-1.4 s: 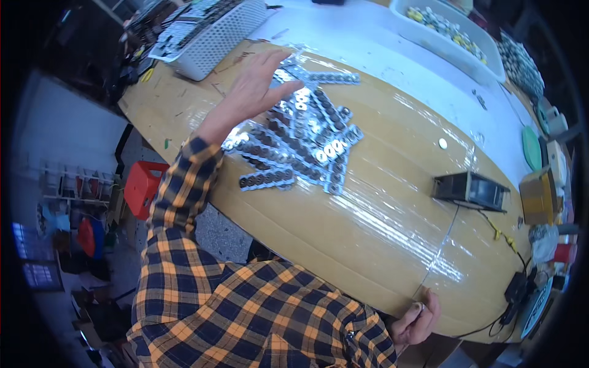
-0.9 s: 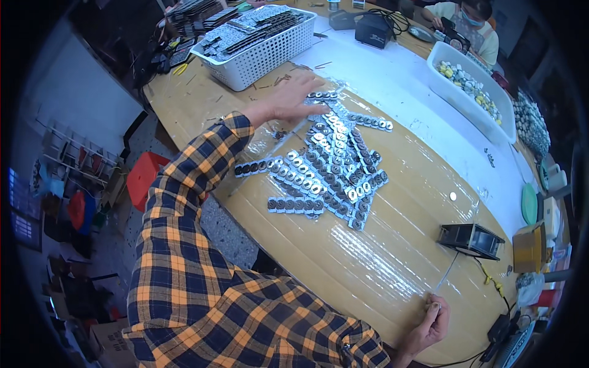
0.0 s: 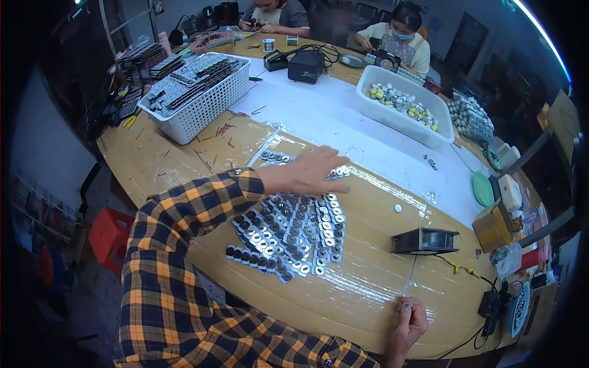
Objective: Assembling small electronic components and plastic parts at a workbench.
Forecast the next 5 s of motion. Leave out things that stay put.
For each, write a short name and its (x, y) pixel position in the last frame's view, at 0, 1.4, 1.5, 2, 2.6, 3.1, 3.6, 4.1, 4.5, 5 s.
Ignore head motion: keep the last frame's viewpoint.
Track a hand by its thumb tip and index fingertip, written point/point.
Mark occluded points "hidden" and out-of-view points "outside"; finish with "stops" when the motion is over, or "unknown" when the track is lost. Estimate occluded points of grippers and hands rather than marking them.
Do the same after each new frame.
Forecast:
light-blue circuit board strip: (338, 172) (373, 285) (376, 284) (369, 296) (377, 290) (367, 275) (367, 286) (377, 296) (380, 301) (388, 280)
left hand: (344, 189)/(349, 160) (375, 276)/(377, 268) (371, 278)/(371, 273) (342, 294)/(358, 285) (380, 299)/(381, 285) (370, 279)/(369, 269) (375, 291)/(371, 282) (381, 286)/(380, 275) (382, 304)/(386, 297) (387, 285)/(389, 282)
right hand: (407, 304)/(401, 307) (403, 310)/(393, 310) (401, 311)/(391, 311) outside outside (410, 310)/(400, 313) (394, 305)/(384, 312) (405, 306)/(396, 316) (401, 308)/(404, 314) (411, 277)/(403, 291)

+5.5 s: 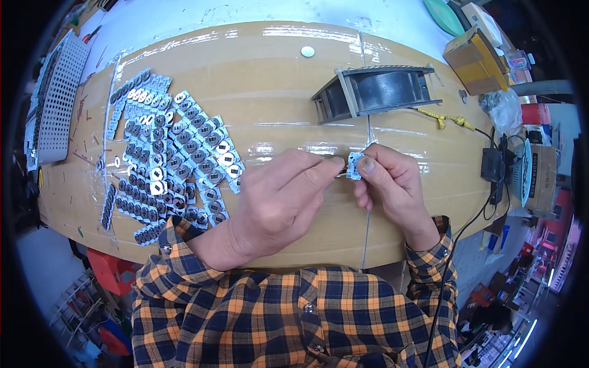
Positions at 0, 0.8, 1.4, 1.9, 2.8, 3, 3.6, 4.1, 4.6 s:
light-blue circuit board strip: (339, 172) (342, 180) (326, 182) (325, 190) hidden hidden (320, 179) (322, 185) (324, 185)
small light-blue circuit board: (355, 166) (353, 165) hidden hidden hidden hidden hidden (338, 207) (338, 207)
small light-blue circuit board: hidden hidden hidden hidden (354, 181) (353, 179) (344, 189) stops
left hand: (316, 179)/(336, 161) (320, 182)/(337, 172) (330, 184)/(334, 174) (333, 194)/(337, 189) (326, 183)/(338, 175) (324, 181)/(335, 171) (319, 178)/(335, 168) (323, 188)/(340, 179) (330, 184)/(340, 163)
right hand: (364, 159)/(357, 178) (362, 155)/(359, 176) (362, 177)/(365, 177) (359, 193)/(364, 195) (360, 172)/(362, 194) (359, 171)/(358, 191) (356, 185)/(356, 184) (355, 187)/(358, 192) (347, 187)/(350, 182)

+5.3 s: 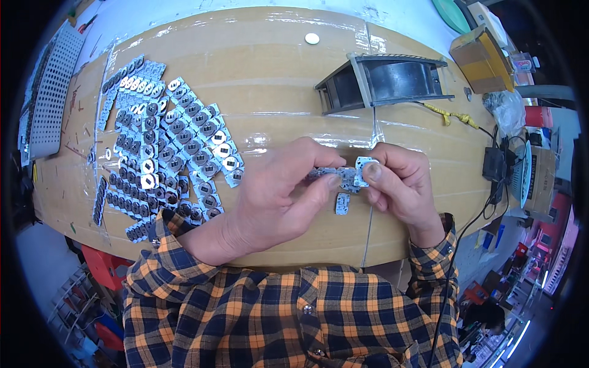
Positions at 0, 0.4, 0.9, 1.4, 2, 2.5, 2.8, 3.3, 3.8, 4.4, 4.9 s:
light-blue circuit board strip: (329, 173) (333, 172) (332, 173) (326, 170) (342, 181) (337, 176) (335, 177) (334, 172) (342, 173) (329, 165) (330, 155)
left hand: (333, 180)/(336, 166) (329, 176)/(335, 164) (326, 180)/(335, 170) (332, 180)/(344, 167) (341, 183)/(346, 170) (343, 185)/(351, 171) (341, 185)/(347, 173) (330, 177)/(343, 163) (336, 173)/(347, 160) (327, 176)/(341, 165) (327, 164)/(338, 143)
right hand: (368, 164)/(369, 184) (368, 165)/(367, 182) (365, 164)/(366, 178) (361, 179)/(361, 180) (369, 183)/(365, 196) (375, 164)/(368, 187) (369, 164)/(366, 186) (363, 166)/(367, 188) (365, 160)/(371, 184) (363, 172)/(369, 186) (366, 174)/(368, 190)

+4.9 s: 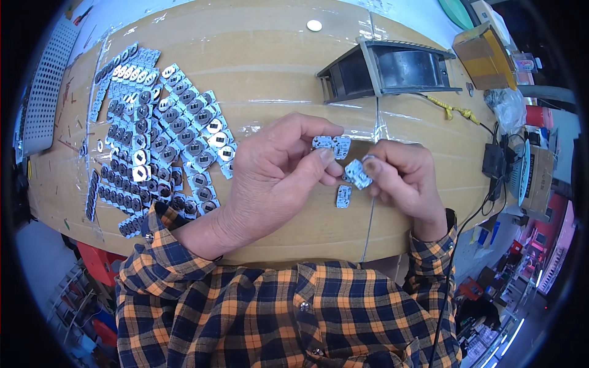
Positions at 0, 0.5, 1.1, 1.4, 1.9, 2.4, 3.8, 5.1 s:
light-blue circuit board strip: (331, 146) (337, 165) (323, 144) (336, 157) (345, 169) (347, 171) (345, 161) (342, 160)
silver coin cell battery: hidden hidden hidden (355, 166) (359, 174) (373, 170) hidden (357, 168)
small light-blue circuit board: (359, 173) (360, 158) (349, 168) hidden hidden hidden hidden hidden
left hand: (327, 155)/(339, 133) (333, 172)/(342, 154) (322, 152)/(328, 133) (336, 166)/(342, 151) (347, 182)/(353, 159) (349, 181)/(353, 160) (337, 159)/(344, 150) (335, 169)/(341, 157)
right hand: (368, 166)/(369, 182) (371, 145)/(368, 164) (358, 156)/(364, 170) (355, 172)/(364, 172) (363, 181)/(367, 185) (373, 172)/(375, 180) (367, 155)/(370, 179) (360, 169)/(356, 181)

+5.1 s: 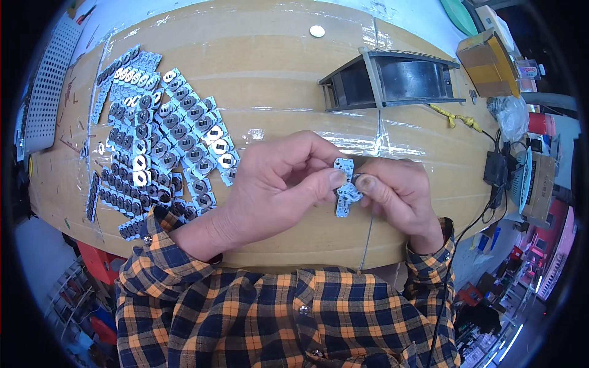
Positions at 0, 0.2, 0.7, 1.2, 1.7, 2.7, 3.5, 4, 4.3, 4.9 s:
light-blue circuit board strip: (343, 169) (347, 174) (349, 177) (360, 188) (363, 174) hidden hidden hidden hidden hidden
light-blue circuit board strip: (219, 144) (219, 144) (219, 144) (219, 144) (219, 144) (239, 158) (266, 145) (268, 120) (276, 131) (316, 189)
silver coin cell battery: (359, 178) (364, 179) (366, 176) hidden hidden hidden hidden (363, 159) (363, 158) (362, 179)
left hand: (336, 179)/(343, 166) (339, 178)/(344, 167) (342, 179)/(346, 174) (350, 187)/(349, 189) (351, 196)/(351, 178) (222, 162)/(237, 139) (248, 149)/(235, 126) (281, 170)/(273, 142) (276, 157)/(262, 135) (322, 195)/(329, 187)
right hand: (362, 179)/(358, 191) (368, 176)/(362, 191) (373, 174)/(366, 192) (373, 170)/(366, 203) (378, 159)/(369, 193) (371, 158)/(370, 175) (368, 161)/(367, 174) (368, 159)/(367, 172) (368, 161)/(366, 171) (367, 178)/(361, 190)

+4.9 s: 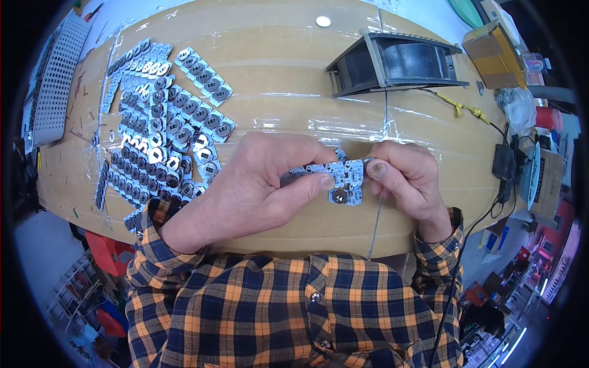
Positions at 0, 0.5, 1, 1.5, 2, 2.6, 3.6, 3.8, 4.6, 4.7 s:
light-blue circuit board strip: (322, 171) (322, 172) (336, 184) hidden hidden (355, 138) (356, 134) stops
small light-blue circuit board: hidden hidden hidden (372, 159) (368, 154) (372, 141) stops
left hand: (329, 178)/(336, 170) (325, 181)/(333, 170) (349, 197)/(352, 191) (323, 163)/(347, 146) (323, 162)/(345, 141) (329, 156)/(347, 129) (329, 155)/(347, 125) (326, 148)/(349, 124) (331, 151)/(345, 124) (330, 151)/(343, 123)
right hand: (374, 162)/(368, 175) (372, 168)/(371, 181) (380, 170)/(375, 193) (377, 148)/(377, 175) (373, 143)/(376, 172) (378, 134)/(379, 158) (378, 127)/(379, 154) (384, 124)/(383, 156) (381, 130)/(377, 153) (381, 128)/(374, 150)

